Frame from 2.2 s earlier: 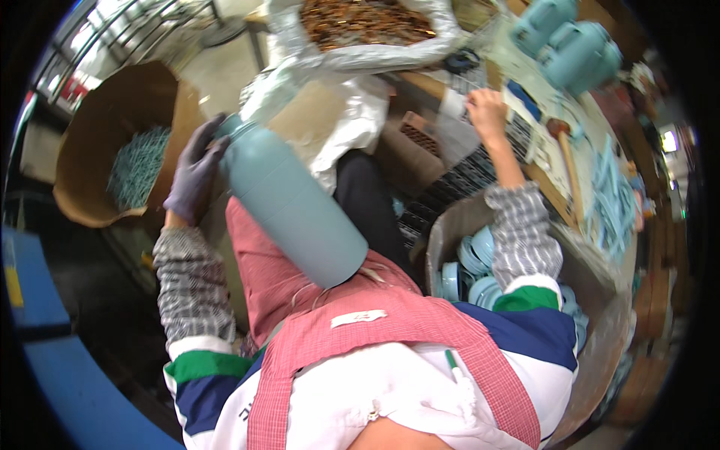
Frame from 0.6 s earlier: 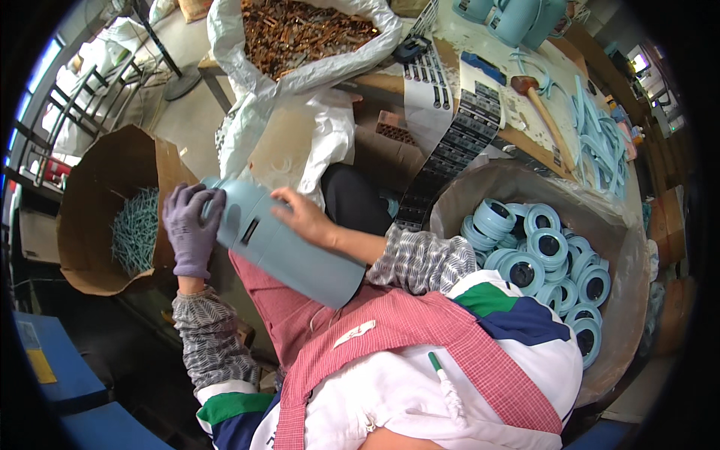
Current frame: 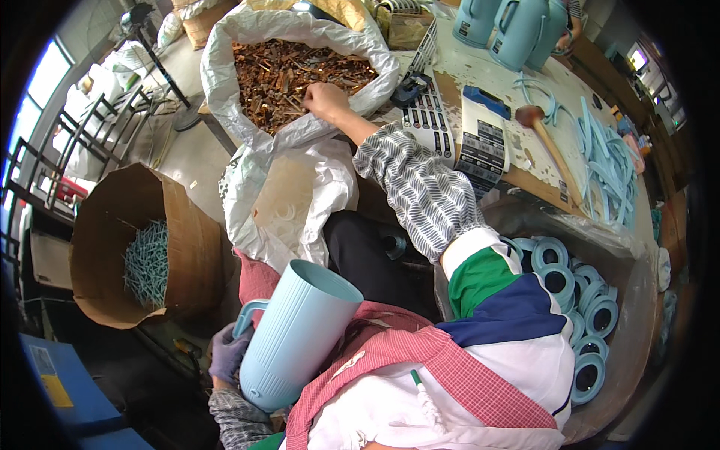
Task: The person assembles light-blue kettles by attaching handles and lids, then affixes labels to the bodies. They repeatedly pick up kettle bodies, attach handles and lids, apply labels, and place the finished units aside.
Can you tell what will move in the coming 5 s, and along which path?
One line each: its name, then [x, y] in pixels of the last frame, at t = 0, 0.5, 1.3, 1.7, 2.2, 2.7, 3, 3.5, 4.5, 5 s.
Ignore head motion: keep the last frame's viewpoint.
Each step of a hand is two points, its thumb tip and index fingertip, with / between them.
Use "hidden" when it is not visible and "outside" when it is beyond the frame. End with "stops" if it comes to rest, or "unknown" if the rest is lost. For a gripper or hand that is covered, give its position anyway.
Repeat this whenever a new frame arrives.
light-blue kettle body: [297, 335] [346, 313] [343, 325] [344, 326] [353, 317] [326, 312] [323, 317] [326, 325] [307, 340] [308, 328]
gold trim piece: hidden [277, 206] [296, 277] [301, 284] [314, 284] hidden hidden hidden hidden hidden
gold trim piece: hidden hidden hidden hidden hidden [307, 109] [306, 145] [292, 208] stops
gold trim piece: hidden hidden hidden hidden hidden hidden hidden [277, 121] [288, 350] [312, 365]
left hand: [252, 331]/[249, 323] [290, 273]/[279, 257] [291, 289]/[288, 274] [296, 299]/[299, 285] [300, 293]/[301, 291] [271, 308]/[265, 291] [291, 281]/[253, 235] [292, 321]/[285, 295] [289, 357]/[269, 347] [319, 377]/[292, 361]
right hand: [305, 100]/[312, 99] [288, 200]/[284, 197] [308, 277]/[305, 271] [316, 279]/[317, 275] [302, 147]/[303, 143] [307, 107]/[302, 108] [302, 148]/[297, 142] [276, 129]/[275, 122] [299, 352]/[293, 343] [325, 366]/[322, 359]

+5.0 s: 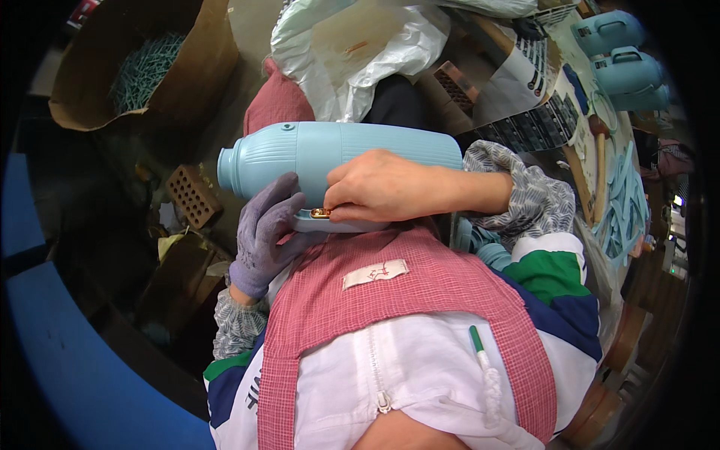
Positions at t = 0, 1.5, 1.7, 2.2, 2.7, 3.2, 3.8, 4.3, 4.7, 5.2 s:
light-blue kettle body: [338, 163] [450, 126] [462, 93] [458, 103] [454, 94] [362, 131] [358, 147] [386, 102] [406, 92] [379, 79]
gold trim piece: hidden [473, 63] [475, 59] [478, 52] [481, 46] [377, 70] [360, 77] [377, 32] [390, 22] hidden
gold trim piece: [321, 213] hidden hidden hidden hidden hidden hidden hidden hidden [354, 1]
wooden-handled mallet: [600, 157] [600, 157] [596, 161] [555, 70] [596, 141] [602, 182] stops
light-blue ring lid: hidden hidden hidden hidden hidden [517, 231] [519, 215] [516, 217] stops
light-blue round lid: hidden hidden hidden hidden hidden hidden hidden [515, 207] [535, 130] [494, 88]
left hand: [316, 234]/[300, 197] [387, 17]/[392, 26] outside/[406, 3] [403, 6]/[408, 7] outside/[404, 8] [378, 47]/[378, 37] [387, 91]/[391, 76] [369, 85]/[372, 72] [354, 82]/[357, 69] [357, 88]/[360, 76]
right hand: [337, 220]/[335, 210] [562, 84]/[562, 85] [584, 135]/[597, 139] [546, 65]/[545, 65] [596, 148]/[600, 153] [475, 241]/[485, 233] [495, 233]/[511, 227] [503, 218]/[510, 205] [526, 147]/[540, 130] [488, 84]/[477, 73]

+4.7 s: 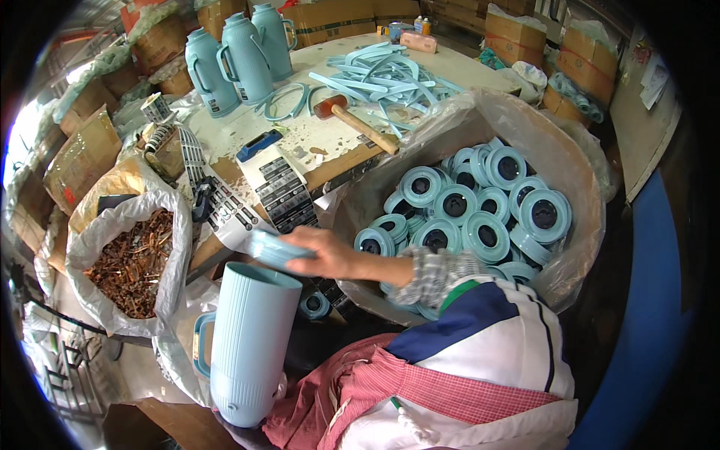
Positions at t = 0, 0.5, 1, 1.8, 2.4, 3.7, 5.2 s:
light-blue kettle body: [252, 342] [237, 370] [253, 408] [273, 388] [289, 395] [250, 426] hidden
gold trim piece: hidden [180, 380] [241, 388] hidden hidden hidden hidden
light-blue round lid: [279, 252] [246, 282] [320, 350] hidden hidden hidden hidden
light-blue strap handle: hidden hidden hidden [411, 75] [151, 315] outside hidden
left hand: [237, 386]/[230, 376] [241, 388]/[234, 377] [168, 447]/[159, 441] [313, 429]/[290, 417] [202, 356]/[168, 332] outside/[208, 438] outside
right hand: [293, 267]/[280, 242] [241, 295]/[235, 292] [270, 333]/[276, 337] [420, 67]/[409, 73] [216, 318]/[203, 285] [218, 373]/[194, 365] [283, 140]/[282, 136]

